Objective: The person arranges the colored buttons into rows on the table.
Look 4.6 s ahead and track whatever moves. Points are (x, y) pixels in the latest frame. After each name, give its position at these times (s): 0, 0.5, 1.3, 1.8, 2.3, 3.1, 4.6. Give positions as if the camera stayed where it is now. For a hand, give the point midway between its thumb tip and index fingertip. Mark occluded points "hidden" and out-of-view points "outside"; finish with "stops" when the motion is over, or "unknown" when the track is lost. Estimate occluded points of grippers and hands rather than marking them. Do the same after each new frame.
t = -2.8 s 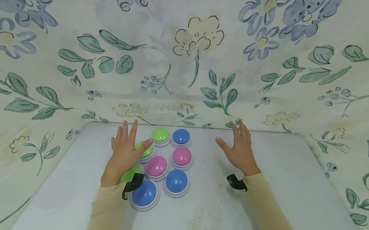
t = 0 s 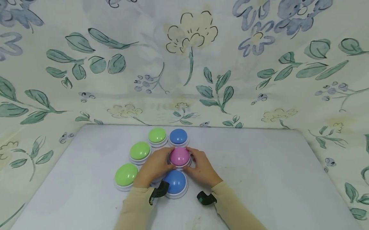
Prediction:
pink round button: (180, 157) (180, 157) (183, 154) (188, 152) (192, 150) (195, 148) (221, 146)
left hand: (166, 157) (166, 156) (168, 152) (174, 152) (177, 150) (180, 148) (206, 146)
right hand: (176, 156) (176, 157) (179, 153) (183, 151) (186, 149) (189, 148) (214, 146)

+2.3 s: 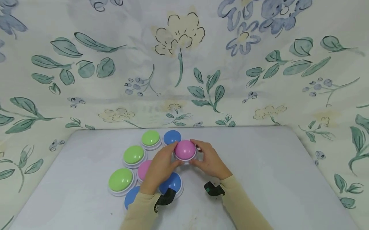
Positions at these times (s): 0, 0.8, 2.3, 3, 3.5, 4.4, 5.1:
pink round button: (186, 151) (188, 148) (214, 145) (227, 143) (233, 143) (234, 145) (234, 147)
left hand: (171, 152) (173, 150) (200, 146) (212, 144) (218, 144) (220, 145) (220, 147)
right hand: (180, 150) (183, 148) (207, 145) (221, 144) (227, 144) (228, 146) (228, 148)

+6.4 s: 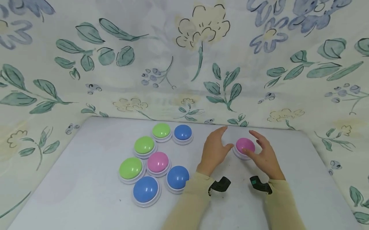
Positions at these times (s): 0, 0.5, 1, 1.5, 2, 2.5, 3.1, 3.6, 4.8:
left hand: (219, 135) (206, 129) (190, 126) (182, 124) (172, 124) (171, 127) (171, 131) (172, 132) (171, 136)
right hand: (235, 140) (223, 139) (205, 136) (194, 132) (187, 131) (181, 131) (179, 134) stops

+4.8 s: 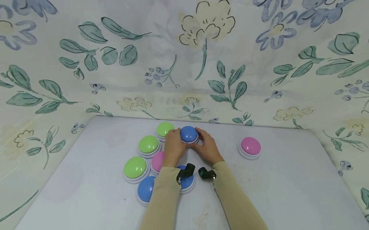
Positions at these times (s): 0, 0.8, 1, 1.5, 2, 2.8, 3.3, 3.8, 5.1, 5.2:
blue round button: (189, 135) (194, 132) (195, 131) (198, 131) (202, 132) (210, 135) (215, 137) (220, 139) (230, 143) (230, 143)
left hand: (175, 135) (181, 133) (182, 132) (186, 133) (190, 134) (197, 137) (202, 139) (206, 141) (216, 142) (216, 143)
right hand: (183, 135) (188, 132) (189, 132) (192, 132) (196, 132) (204, 136) (210, 138) (214, 140) (224, 142) (224, 142)

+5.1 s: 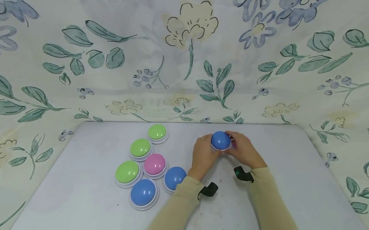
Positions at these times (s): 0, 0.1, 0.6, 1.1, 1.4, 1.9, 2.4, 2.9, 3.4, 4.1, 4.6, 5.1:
left hand: (208, 142) (208, 142) (207, 143) (206, 144) (206, 143) (206, 143) (205, 142) (204, 137) (194, 133) (166, 131) (153, 129) (148, 128)
right hand: (215, 141) (215, 141) (215, 143) (214, 143) (214, 143) (214, 143) (213, 141) (211, 138) (203, 139) (184, 136) (172, 131) (160, 129)

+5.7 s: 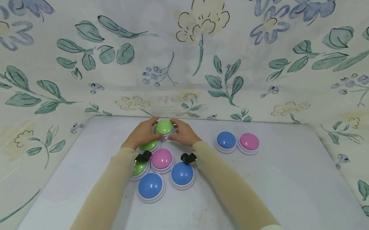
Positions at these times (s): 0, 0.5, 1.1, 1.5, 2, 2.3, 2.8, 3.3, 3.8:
green round button: (164, 128) (165, 128) (165, 127) (166, 125) (168, 125) (170, 125) (177, 127) (181, 129) (187, 130)
left hand: (153, 127) (157, 129) (157, 128) (157, 127) (158, 127) (160, 127) (166, 129) (169, 130) (175, 132)
right hand: (161, 128) (160, 127) (160, 127) (161, 126) (163, 125) (166, 125) (173, 128) (177, 129) (182, 131)

